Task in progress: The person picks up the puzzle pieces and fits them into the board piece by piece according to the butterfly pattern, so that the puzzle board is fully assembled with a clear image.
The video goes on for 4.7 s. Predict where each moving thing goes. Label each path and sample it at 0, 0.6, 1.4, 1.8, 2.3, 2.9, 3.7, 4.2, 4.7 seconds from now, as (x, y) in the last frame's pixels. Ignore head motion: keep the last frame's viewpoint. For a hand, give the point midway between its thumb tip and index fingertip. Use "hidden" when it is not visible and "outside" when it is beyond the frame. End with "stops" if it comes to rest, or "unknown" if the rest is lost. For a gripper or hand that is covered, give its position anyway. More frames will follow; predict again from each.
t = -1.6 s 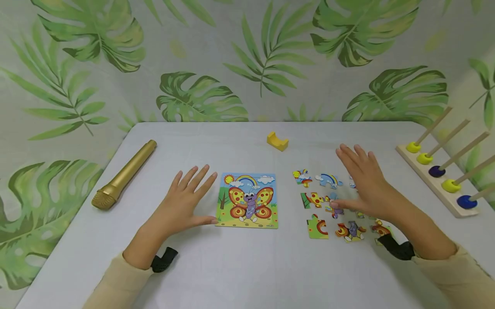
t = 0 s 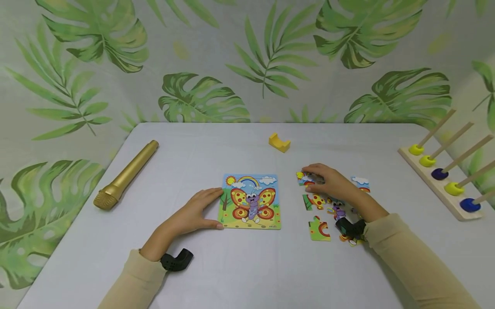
sun corner puzzle piece: (306, 179) (289, 167) (239, 182) (235, 184) stops
right hand: (306, 178) (288, 168) (239, 183) (240, 186) (240, 184) (240, 185) (286, 167) (330, 171) (330, 179)

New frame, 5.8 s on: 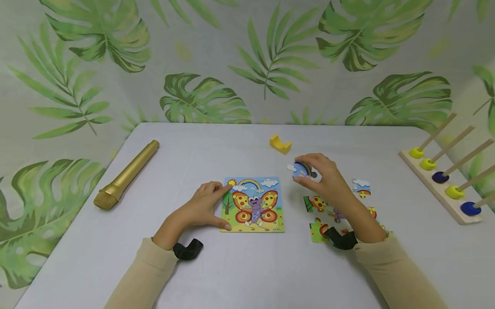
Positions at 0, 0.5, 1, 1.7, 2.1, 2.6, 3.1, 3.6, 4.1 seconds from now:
rainbow puzzle piece: (302, 170) (252, 185) stops
left hand: (235, 204) (235, 204) (235, 204) (244, 200) (245, 204) (245, 206) unknown
right hand: (297, 170) (252, 185) (249, 187) (248, 188) (256, 185) (257, 186) (267, 178) (340, 169) (357, 177)

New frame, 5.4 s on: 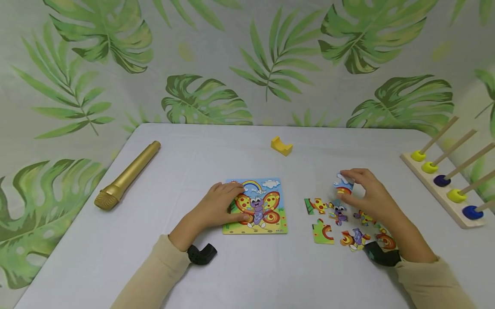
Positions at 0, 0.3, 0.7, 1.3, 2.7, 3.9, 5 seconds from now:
cloud corner puzzle piece: (344, 185) (307, 186) (273, 189) stops
left hand: (250, 202) (254, 201) (255, 204) (257, 204) (237, 204) (236, 209) unknown
right hand: (340, 184) (305, 187) (273, 188) (269, 190) (266, 192) (309, 189) (310, 202)

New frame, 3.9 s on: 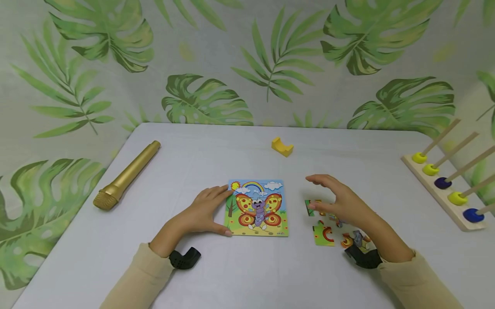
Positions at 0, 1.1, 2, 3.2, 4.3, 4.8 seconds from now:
tree and wing puzzle piece: (313, 208) (318, 205) (245, 204) (241, 204) stops
right hand: (310, 191) (311, 204) (244, 204) (245, 205) (259, 193) (324, 196)

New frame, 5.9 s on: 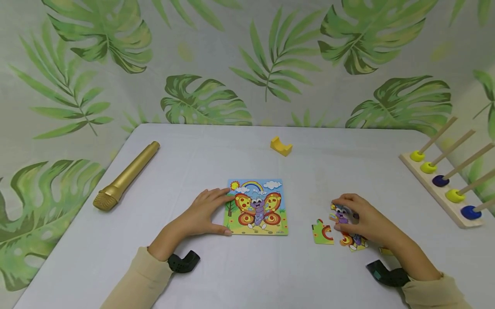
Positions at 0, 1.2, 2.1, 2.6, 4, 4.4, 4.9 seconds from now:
butterfly face puzzle piece: (342, 214) (266, 209) (258, 206) stops
right hand: (334, 214) (263, 208) (254, 206) (253, 206) (259, 197) (304, 186) (360, 198)

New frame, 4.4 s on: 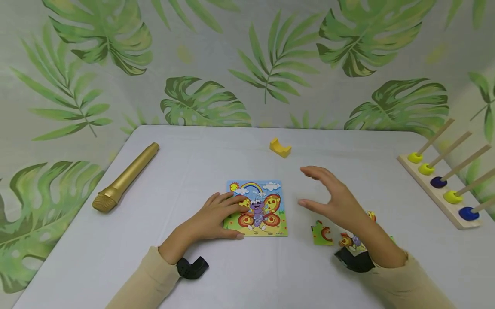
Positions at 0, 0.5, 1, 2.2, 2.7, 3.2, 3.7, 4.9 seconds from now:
yellow spotted wing puzzle piece: (371, 215) (371, 215) (366, 219) (344, 198) (279, 204) (271, 205) stops
right hand: (303, 186) (359, 199) (361, 212) (340, 197) (277, 205) (266, 206) (265, 205) (272, 205)

